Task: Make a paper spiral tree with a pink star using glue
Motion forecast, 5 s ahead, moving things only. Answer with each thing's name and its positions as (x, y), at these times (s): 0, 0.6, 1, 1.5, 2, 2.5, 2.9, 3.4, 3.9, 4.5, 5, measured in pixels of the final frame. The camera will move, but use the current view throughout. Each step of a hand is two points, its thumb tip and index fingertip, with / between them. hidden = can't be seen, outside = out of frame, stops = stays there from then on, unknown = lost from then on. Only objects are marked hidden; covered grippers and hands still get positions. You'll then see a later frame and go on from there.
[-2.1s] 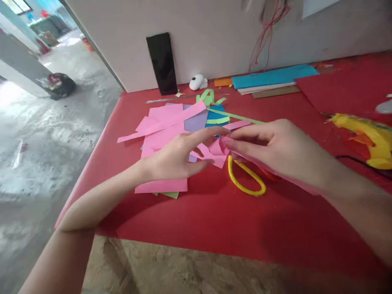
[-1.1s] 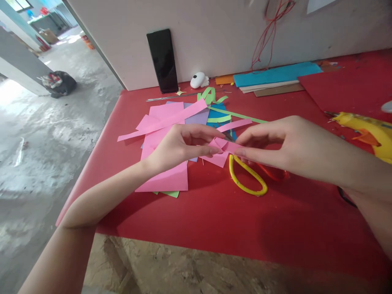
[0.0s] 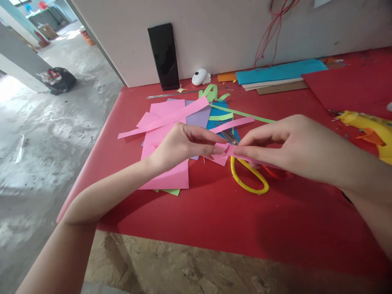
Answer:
pink paper strip with a folded knot: (225, 150) (241, 176) (244, 159) (236, 175) (238, 182) (227, 177) (224, 185) (234, 193) (241, 190) (239, 191) (236, 204)
left hand: (225, 151)/(226, 144) (230, 158)/(233, 132) (240, 132)/(218, 138) (248, 147)/(222, 155) (242, 143)/(219, 152) (237, 156)/(226, 168) (237, 160)/(200, 175) (239, 166)/(214, 184) (229, 150)/(215, 171) (228, 148)/(209, 169) (245, 178)/(208, 178)
right hand: (223, 149)/(242, 162) (222, 155)/(227, 163) (233, 133)/(225, 143) (223, 147)/(225, 161) (225, 141)/(233, 167) (224, 139)/(242, 167) (229, 146)/(240, 169) (225, 157)/(246, 176) (220, 155)/(250, 171) (214, 166)/(239, 176) (207, 190)/(236, 190)

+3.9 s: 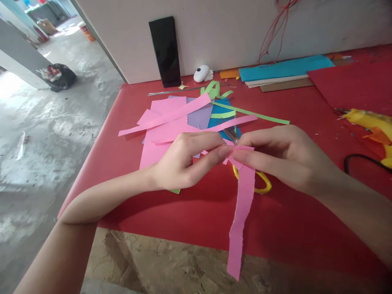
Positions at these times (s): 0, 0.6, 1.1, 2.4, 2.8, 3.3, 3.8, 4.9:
pink paper strip with a folded knot: (245, 189) (243, 190) (240, 204) (281, 198) (278, 197) (275, 192) (273, 186) (239, 184)
left hand: (233, 148)/(218, 169) (231, 145)/(211, 167) (250, 176)/(211, 176) (251, 170)/(233, 164) (252, 168)/(234, 165) (237, 161)/(234, 164) (244, 157)/(224, 165) (228, 175)/(217, 187)
right hand: (224, 153)/(254, 170) (217, 164)/(243, 175) (209, 189)/(239, 189) (238, 168)/(268, 185) (238, 168)/(262, 186) (232, 164)/(259, 187) (231, 166)/(266, 189) (237, 183)/(266, 198)

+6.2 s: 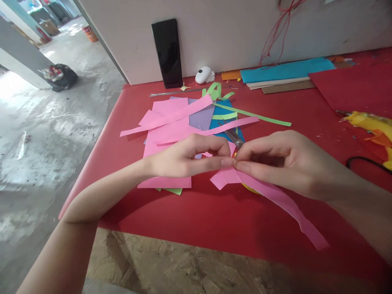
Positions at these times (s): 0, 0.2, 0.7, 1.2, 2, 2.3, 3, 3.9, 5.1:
pink paper strip with a folded knot: (265, 189) (263, 189) (256, 201) (232, 181) (222, 170) (207, 111) (224, 119) (220, 118) (237, 126)
left hand: (236, 163)/(216, 170) (233, 164)/(216, 174) (236, 174)/(217, 176) (245, 154)/(220, 168) (227, 156)/(224, 140) (237, 142)/(220, 144) (233, 137)/(223, 143) (233, 137)/(227, 142) (233, 147)/(235, 136)
right hand: (231, 163)/(243, 180) (232, 166)/(241, 182) (222, 167)/(254, 182) (232, 139)/(237, 157) (229, 134)/(250, 160) (221, 137)/(241, 162) (231, 139)/(242, 163) (223, 150)/(248, 176) (230, 148)/(260, 174)

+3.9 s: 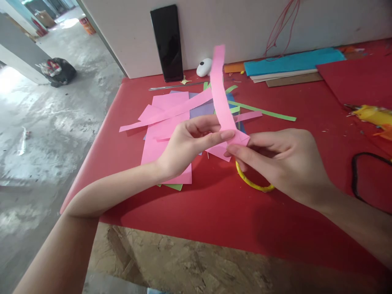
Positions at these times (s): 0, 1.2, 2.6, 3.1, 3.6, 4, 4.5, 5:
pink paper strip with a folded knot: (223, 111) (241, 119) (269, 123) (273, 106) (269, 101) (204, 155) (211, 129) (211, 99)
left hand: (237, 131)/(230, 136) (236, 141)/(239, 129) (234, 132)/(228, 134) (231, 138)/(232, 139) (230, 142)/(227, 142) (222, 140)/(224, 145) (220, 137)/(229, 141) (238, 142)/(232, 147)
right hand: (226, 145)/(252, 172) (233, 142)/(264, 170) (232, 130)/(230, 139) (227, 142)/(229, 144) (224, 139)/(234, 148) (237, 136)/(231, 143) (234, 137)/(238, 150) (229, 147)/(243, 157)

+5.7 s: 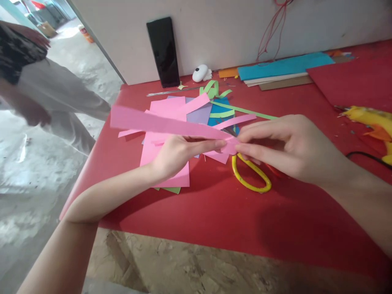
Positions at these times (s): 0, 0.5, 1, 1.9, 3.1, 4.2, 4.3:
pink paper strip with a folded knot: (196, 131) (236, 188) (230, 120) (227, 107) (252, 158) (219, 123) (219, 122)
left hand: (225, 144)/(225, 143) (223, 149)/(241, 143) (222, 136)/(228, 144) (231, 139)/(226, 143) (224, 146)/(243, 134) (237, 149)/(227, 156) (237, 148)/(225, 155)
right hand: (232, 146)/(248, 164) (229, 147)/(236, 155) (226, 128)/(233, 157) (222, 136)/(235, 153) (231, 135)/(233, 141) (215, 160)/(253, 170) (215, 159)/(252, 168)

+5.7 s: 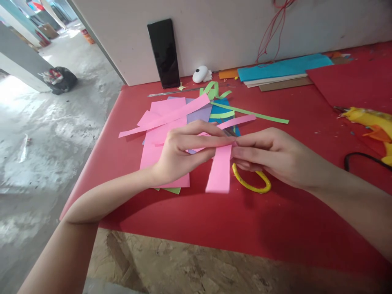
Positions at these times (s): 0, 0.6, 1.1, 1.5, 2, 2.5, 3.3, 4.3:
pink paper strip with a folded knot: (221, 163) (233, 119) (233, 124) (235, 121) (245, 141) (233, 132) (236, 149) (232, 162)
left hand: (226, 148)/(243, 148) (231, 143)/(233, 156) (229, 146)/(234, 149) (233, 148)/(233, 153) (228, 150)/(242, 142) (229, 148)/(236, 159) (235, 169)/(250, 153) (236, 149)/(224, 166)
right hand: (222, 151)/(229, 168) (234, 137)/(248, 160) (229, 141)/(259, 160) (225, 142)/(245, 160) (226, 141)/(239, 155) (227, 145)/(241, 161) (228, 148)/(243, 170) unknown

